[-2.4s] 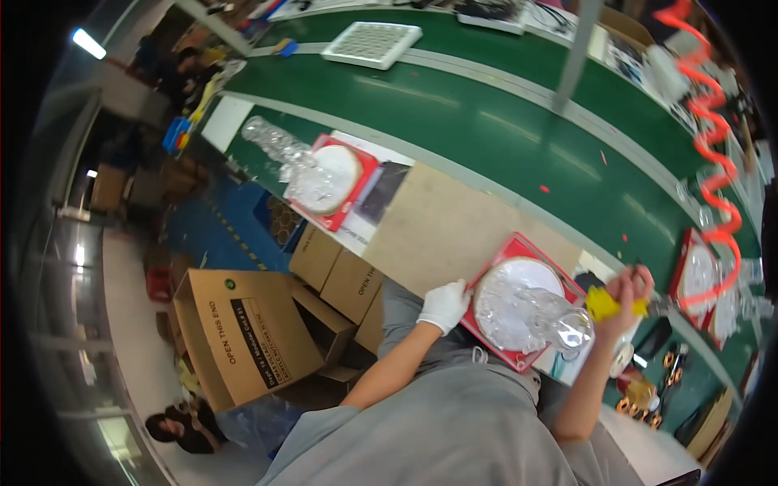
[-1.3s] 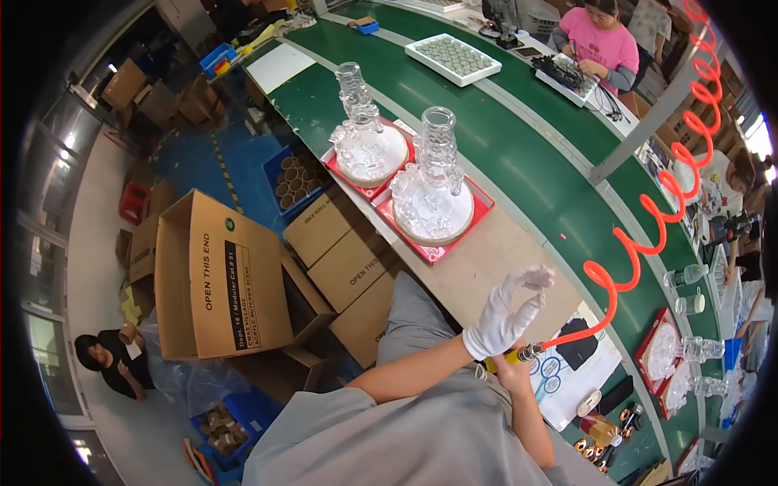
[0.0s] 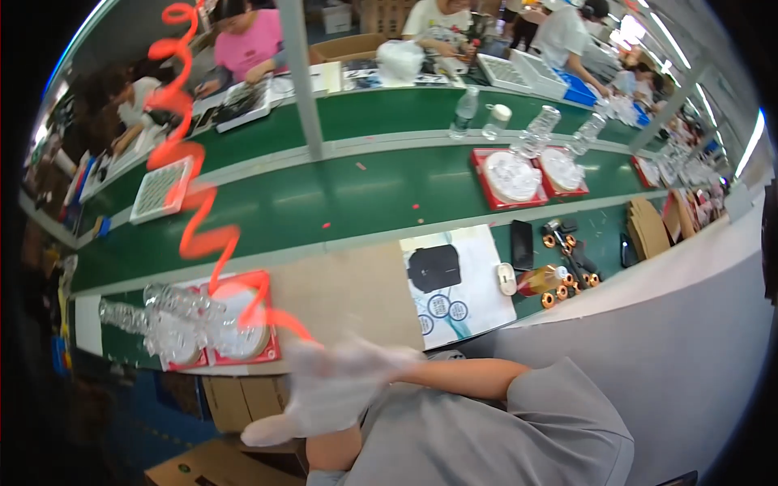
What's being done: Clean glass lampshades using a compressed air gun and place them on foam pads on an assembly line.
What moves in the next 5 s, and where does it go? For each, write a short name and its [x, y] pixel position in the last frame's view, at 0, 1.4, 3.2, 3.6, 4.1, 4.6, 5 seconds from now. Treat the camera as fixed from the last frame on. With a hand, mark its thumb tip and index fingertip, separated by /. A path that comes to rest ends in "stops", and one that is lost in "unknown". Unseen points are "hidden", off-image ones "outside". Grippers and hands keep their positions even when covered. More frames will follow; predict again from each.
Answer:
yellow air gun with orange coiled hose: hidden [345, 357] [304, 358] [307, 358] [296, 369] [303, 362] [304, 362]
glass lampshade on red base: [514, 170] [514, 170] [497, 168] [383, 279] [365, 281] stops
left hand: [242, 437]/[272, 329] [302, 343]/[319, 358] [305, 344]/[298, 340] [299, 347]/[306, 361] [283, 360]/[294, 369] [289, 354]/[299, 363] [294, 352]/[302, 362]
right hand: [331, 385]/[323, 382] [404, 276]/[398, 260] [502, 131]/[535, 111] [375, 225]/[409, 184] [420, 290]/[422, 286] [416, 321]/[415, 317] [416, 302]/[423, 295]

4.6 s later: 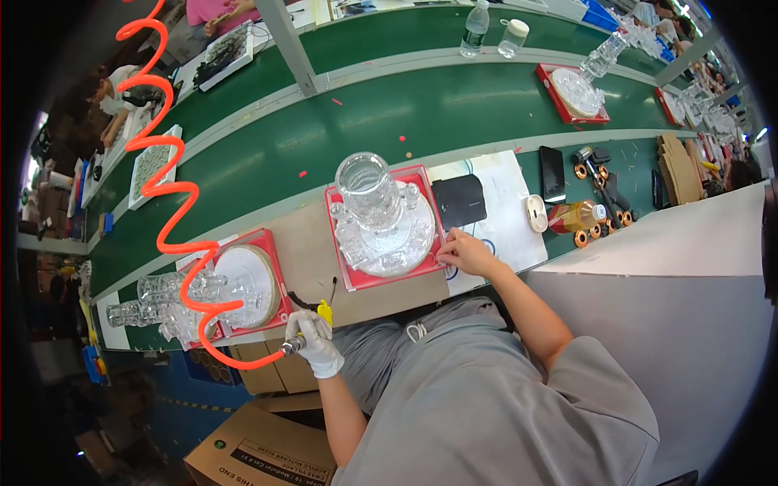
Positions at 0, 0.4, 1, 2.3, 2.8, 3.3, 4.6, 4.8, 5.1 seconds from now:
right hand: [440, 261]/[439, 256] [440, 240]/[447, 232] [451, 209]/[453, 213] [479, 272]/[482, 271] [443, 262]/[458, 263] [467, 262]/[473, 266] [443, 270]/[457, 265] [451, 267]/[458, 266] [458, 263]/[457, 260]

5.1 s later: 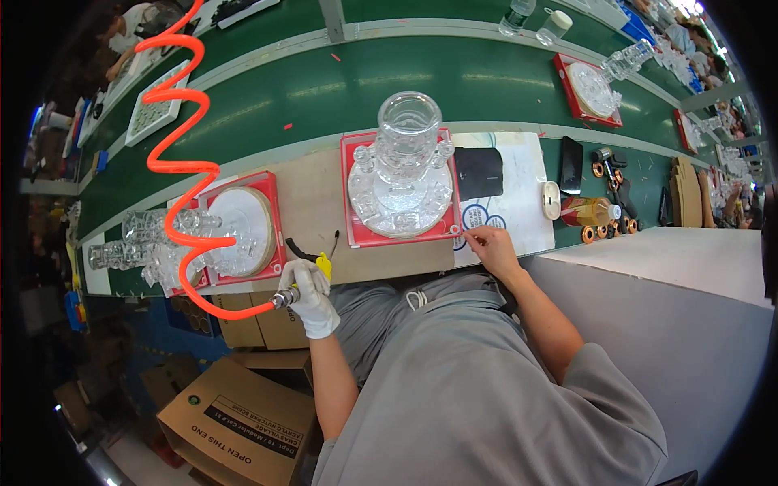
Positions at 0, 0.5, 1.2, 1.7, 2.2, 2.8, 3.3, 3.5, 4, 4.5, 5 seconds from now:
yellow air gun with orange coiled hose: [315, 271] [313, 274] [312, 276] [309, 274] [315, 272] [318, 278] [318, 271] [316, 275] [316, 272] [314, 274] [384, 294]
left hand: [299, 259]/[313, 271] [296, 264]/[310, 275] [293, 265]/[308, 275] [292, 263]/[301, 273] [294, 261]/[309, 273] [304, 263]/[315, 276] [306, 253]/[314, 267] [302, 258]/[311, 271] [303, 256]/[308, 269] [300, 258]/[308, 271] [396, 281]/[383, 263]
right hand: [468, 236]/[467, 233] [454, 241]/[451, 235] [464, 236]/[468, 233] [504, 273]/[505, 260] [448, 245]/[445, 234] [486, 254]/[490, 252] [447, 243]/[444, 231] [446, 244]/[444, 235] [449, 236]/[453, 232] [508, 276]/[517, 281] [438, 311]/[437, 240]

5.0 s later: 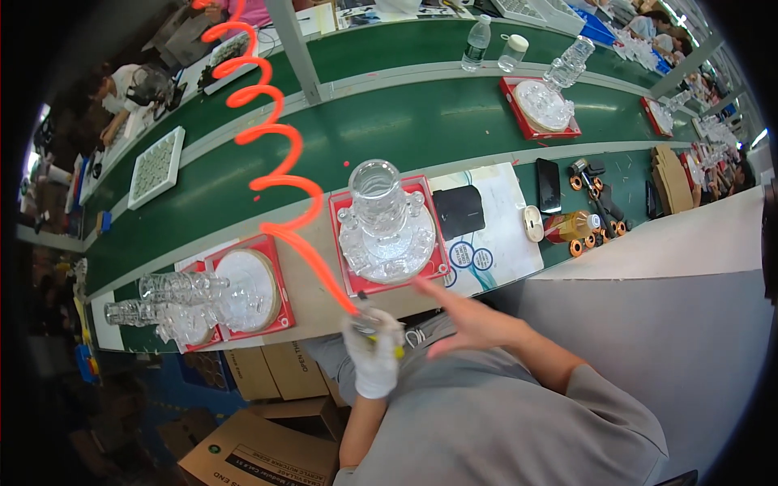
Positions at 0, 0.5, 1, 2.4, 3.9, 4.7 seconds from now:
yellow air gun with orange coiled hose: [379, 334] [471, 210] [428, 196] [456, 252] [477, 282] [484, 284]
glass lampshade on red base: [385, 228] [385, 228] [394, 231] [411, 259] [395, 268] [399, 257]
left hand: [389, 322]/[375, 307] [411, 181]/[407, 165] [411, 174]/[394, 185] [439, 253]/[434, 233] [305, 290]/[331, 305] [364, 302]/[347, 295]
right hand: [433, 344]/[423, 281] [464, 220]/[465, 195] [428, 203]/[438, 198] [417, 253]/[421, 232] [461, 263]/[465, 228] [470, 266]/[467, 241]

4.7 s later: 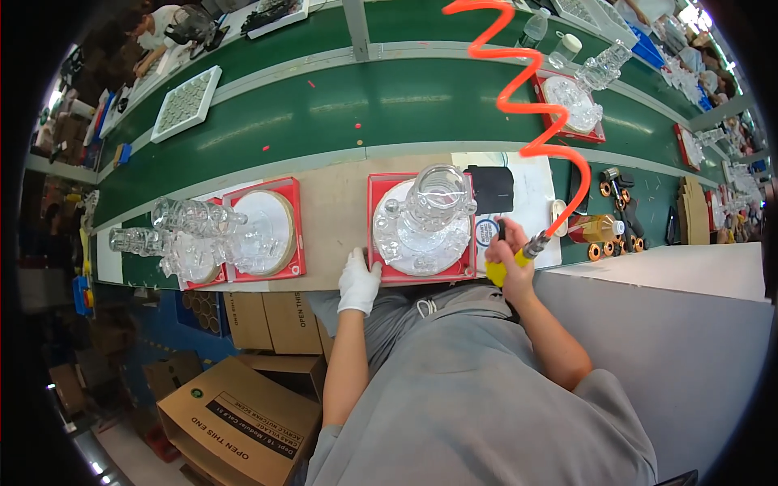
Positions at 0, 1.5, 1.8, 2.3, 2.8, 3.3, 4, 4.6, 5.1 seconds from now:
yellow air gun with orange coiled hose: [507, 262] [485, 150] [543, 187] [544, 204] [552, 211] [533, 195] [535, 199] [525, 200] [406, 213]
glass lampshade on red base: [243, 228] [243, 228] [243, 228] [243, 228] [203, 229] [186, 240] stops
glass lampshade on red base: [423, 222] [426, 222] [428, 221] [345, 217] [280, 207] [243, 221] stops
glass lampshade on red base: [182, 252] [182, 252] [182, 252] [182, 252] [156, 245] [147, 249] stops
left hand: [379, 262]/[363, 252] [394, 285]/[391, 270] [406, 280]/[404, 274] [336, 274]/[330, 270] [269, 257]/[269, 251] [238, 269]/[242, 250] unknown
right hand: [497, 241]/[497, 217] [477, 127]/[470, 104] [543, 162]/[542, 141] [537, 183]/[539, 167] [546, 189]/[548, 174] [521, 187]/[525, 171] [522, 189]/[524, 176] [512, 186]/[515, 164] [384, 226]/[390, 194]

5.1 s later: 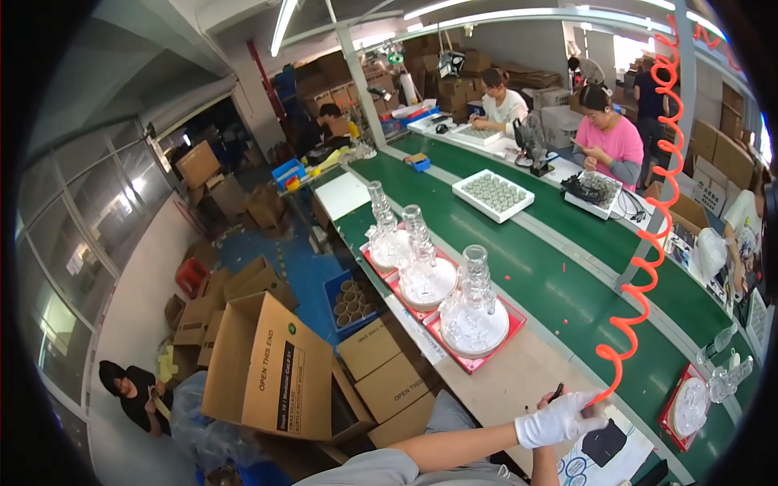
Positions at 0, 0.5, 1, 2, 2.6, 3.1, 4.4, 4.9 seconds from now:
yellow air gun with orange coiled hose: [562, 411] [545, 406] [522, 398] [523, 412] [520, 415] [519, 407] [508, 410] [491, 400]
glass lampshade on red base: [697, 401] [697, 401] [697, 401] [697, 401] [697, 401] [697, 401] [694, 396] [582, 419]
left hand: [599, 418]/[601, 400] [569, 408]/[565, 412] [535, 401]/[533, 407] [537, 416]/[533, 422] [535, 418]/[529, 425] [533, 409]/[525, 416] [519, 408]/[515, 415] [506, 404]/[505, 400]
right hand: [534, 406]/[556, 392] [549, 453]/[550, 445] outside outside outside [594, 472]/[593, 476] [700, 374]/[720, 372] [603, 398]/[639, 383]

